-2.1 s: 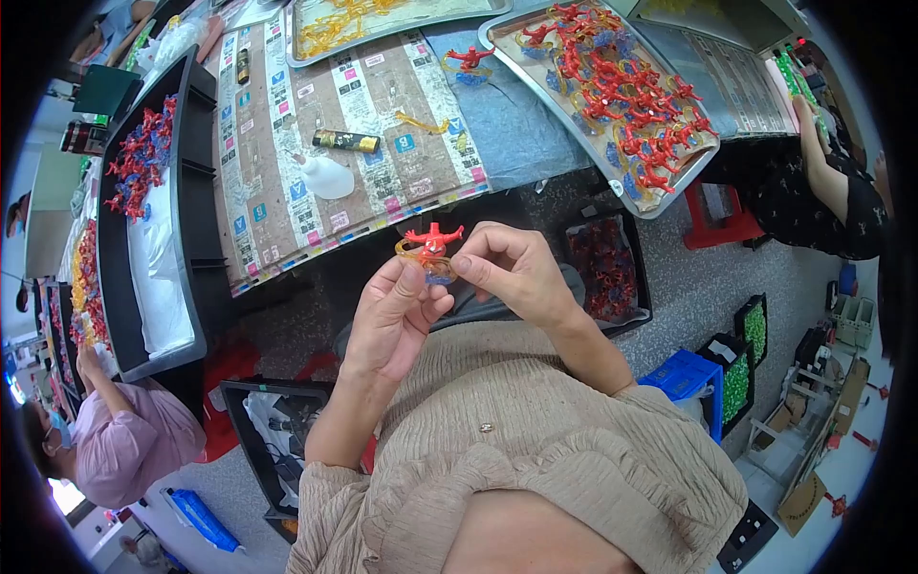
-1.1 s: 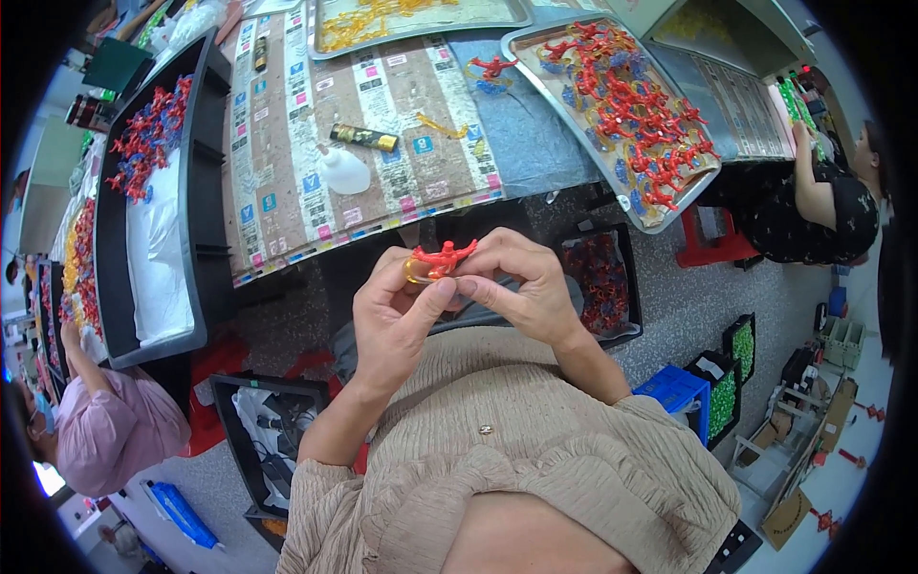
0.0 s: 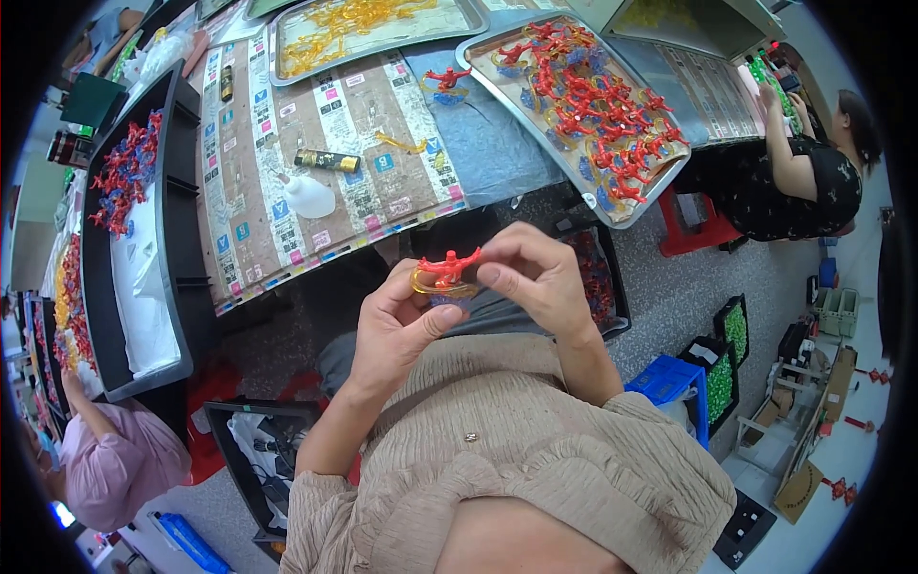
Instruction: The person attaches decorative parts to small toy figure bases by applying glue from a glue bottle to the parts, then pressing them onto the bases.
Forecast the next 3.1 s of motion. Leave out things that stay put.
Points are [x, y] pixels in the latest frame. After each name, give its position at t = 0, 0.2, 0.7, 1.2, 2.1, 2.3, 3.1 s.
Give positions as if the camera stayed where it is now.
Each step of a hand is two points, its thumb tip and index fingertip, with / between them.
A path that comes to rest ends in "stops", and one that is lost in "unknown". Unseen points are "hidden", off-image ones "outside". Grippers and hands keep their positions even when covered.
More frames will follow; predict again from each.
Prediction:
red toy figure on blue base with yellow swirl: [449, 276] [453, 282] [460, 279] [515, 249] [655, 150] hidden hidden
left hand: [460, 313]/[456, 272] [455, 315]/[458, 278] [438, 288]/[450, 273] [455, 297]/[456, 269] [303, 345]/[307, 322] [139, 287]/[140, 268] [120, 230]/[119, 217]
right hand: [480, 278]/[477, 255] [476, 271]/[471, 249] [490, 275]/[487, 257] [546, 257]/[549, 243] [674, 147]/[677, 133] [697, 180]/[699, 166] [495, 276]/[484, 265]

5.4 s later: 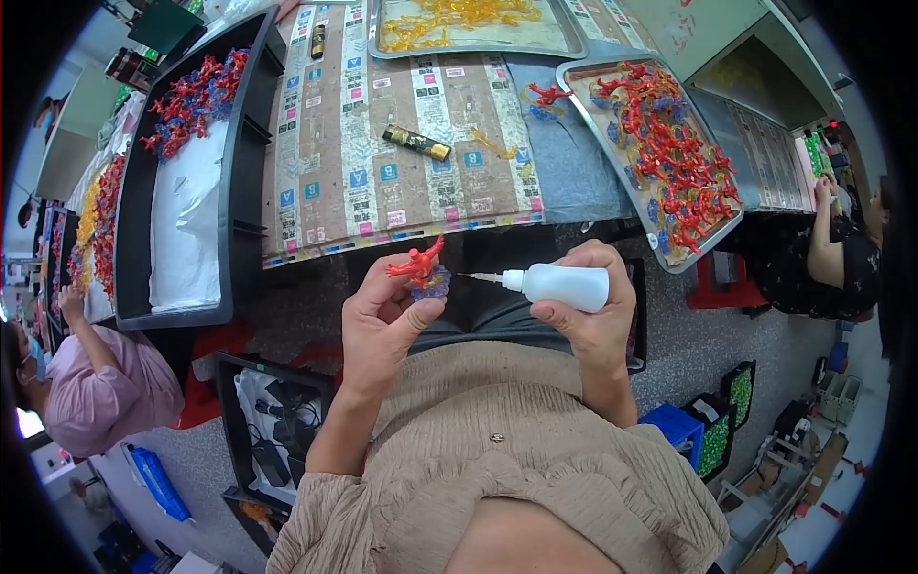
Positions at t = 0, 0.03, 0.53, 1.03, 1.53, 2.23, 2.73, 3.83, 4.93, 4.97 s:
red toy figure on blue base: [423, 270] [424, 271] [437, 275] [436, 277] [436, 275] [450, 280] [440, 285] [419, 278] [403, 287] [402, 287]
white glue bottle: [559, 286] [561, 287] [561, 292] [555, 290] [557, 293] [545, 296] [546, 302] [515, 220] [440, 176] [440, 176]
left hand: [440, 304]/[426, 257] [442, 306]/[428, 258] [456, 310]/[444, 272] [453, 313]/[439, 269] [450, 310]/[437, 268] [462, 310]/[457, 291] [461, 306]/[431, 296] [433, 300]/[412, 286] [417, 314]/[406, 282] [416, 314]/[406, 282]
right hand: [530, 311]/[560, 269] [529, 314]/[561, 270] [535, 316]/[560, 273] [531, 313]/[554, 273] [532, 316]/[556, 274] [518, 318]/[544, 276] [513, 326]/[544, 284] [497, 229]/[527, 201] [448, 23]/[440, 16] [446, 24]/[441, 16]

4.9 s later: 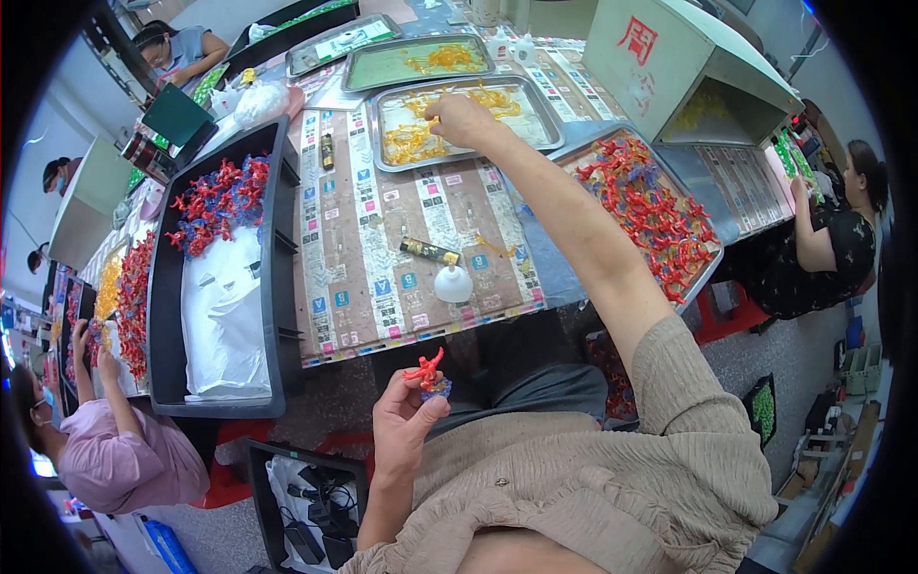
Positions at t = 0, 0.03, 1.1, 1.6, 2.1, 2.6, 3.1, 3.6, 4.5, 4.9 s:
red toy figure on blue base: [430, 377] [430, 378] [436, 347] [480, 363] [499, 368] [495, 367] [500, 376] [508, 378] [514, 380] [515, 385]
translucent yellow swirl part: hidden hidden [502, 336] [494, 349] [494, 379] [485, 376] [490, 389] [496, 391] [503, 392] [504, 398]
left hand: [445, 399]/[433, 373] [445, 399]/[432, 373] [440, 374]/[441, 343] [489, 395]/[484, 364] [508, 402]/[501, 370] [505, 398]/[501, 366] [511, 409]/[505, 374] [519, 410]/[510, 375] [527, 410]/[519, 380] [528, 411]/[521, 384]
right hand: [438, 127]/[430, 119] [437, 128]/[432, 119] [511, 335]/[509, 331] [518, 372]/[515, 359] [526, 376]/[519, 368] [518, 379]/[518, 370] [523, 389]/[522, 380] [527, 391]/[531, 382] [533, 392]/[536, 383] [533, 398]/[537, 387]

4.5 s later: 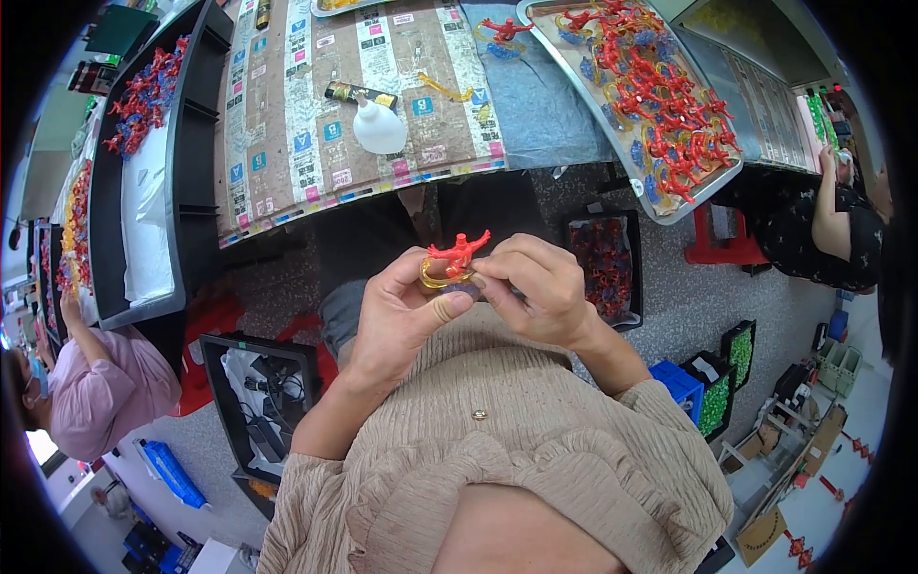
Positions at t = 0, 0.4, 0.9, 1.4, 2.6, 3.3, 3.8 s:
red toy figure on blue base: [458, 260] [458, 267] [456, 268] [456, 269] [455, 281] [441, 264] [454, 244]
translucent yellow swirl part: [442, 274] [444, 282] [441, 283] [441, 284] [440, 298] [423, 273] [458, 257]
left hand: [471, 301]/[465, 260] [472, 303]/[468, 266] [470, 304]/[465, 270] [472, 304]/[463, 270] [469, 314]/[461, 285] [448, 281]/[438, 264] [454, 275]/[443, 257]
right hand: [483, 279]/[485, 267] [483, 286]/[486, 273] [482, 287]/[483, 272] [479, 284]/[480, 273] [473, 302]/[479, 288] [462, 283]/[459, 269] [456, 274]/[464, 266]

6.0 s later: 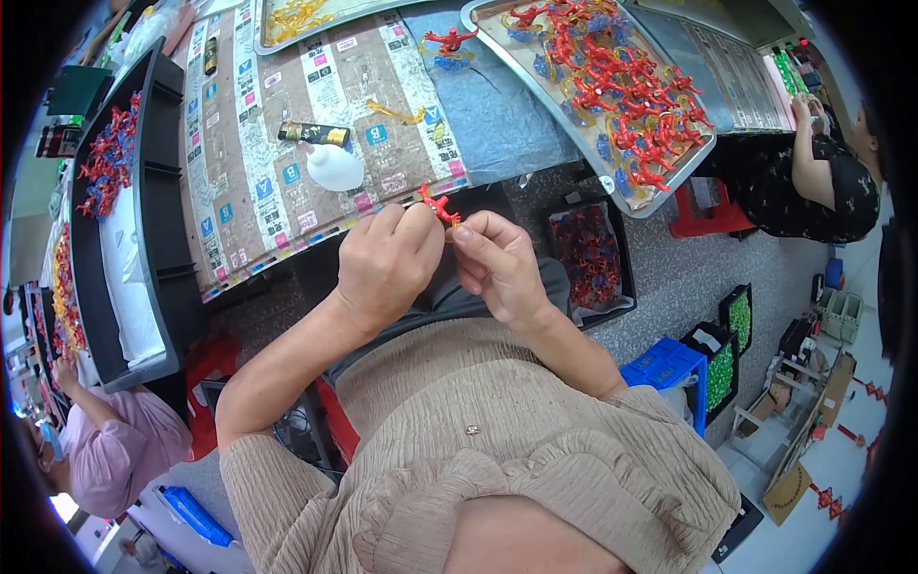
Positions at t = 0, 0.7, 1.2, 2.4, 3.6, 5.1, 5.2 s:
red toy figure on blue base: [440, 212] [440, 214] [437, 214] [444, 236] [453, 250] [448, 220] [450, 219]
translucent yellow swirl part: [453, 225] [453, 229] [449, 231] [446, 264] [458, 277] [427, 230] [428, 228]
left hand: [427, 244]/[423, 240] [428, 239]/[424, 237] [425, 241]/[421, 238] [442, 260]/[430, 231] [451, 276]/[436, 255] [456, 245]/[444, 223] [457, 246]/[446, 223]
right hand: [462, 228]/[461, 240] [461, 230]/[459, 243] [461, 230]/[454, 243] [449, 257]/[420, 222] [473, 272]/[425, 243] [490, 237]/[472, 216] [492, 236]/[475, 216]

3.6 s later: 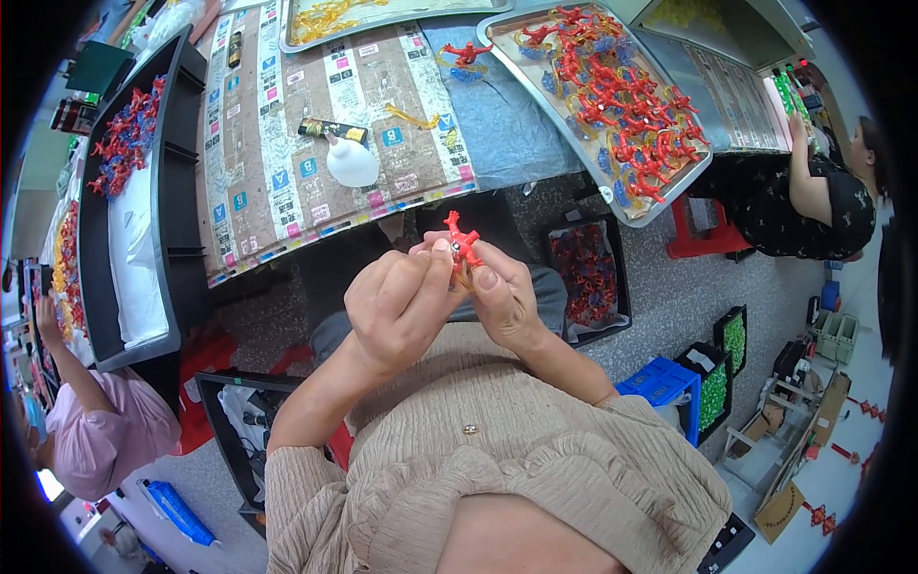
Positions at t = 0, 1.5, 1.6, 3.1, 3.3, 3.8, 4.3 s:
red toy figure on blue base: [460, 248] [456, 220] [458, 219] [461, 234] [462, 230] [467, 245] [462, 250]
translucent yellow swirl part: [463, 274] [436, 228] [437, 226] [491, 245] stops
left hand: [456, 274]/[445, 251] [464, 243]/[452, 222] [464, 244]/[454, 223] [475, 259]/[452, 238] [476, 265]/[452, 233] [467, 250]/[447, 225] [467, 256]/[461, 236]
right hand: [479, 268]/[433, 241] [496, 238]/[479, 218] [497, 237]/[482, 219] [491, 256]/[496, 242] [487, 260]/[495, 243] [491, 263]/[503, 248] [493, 263]/[500, 249]

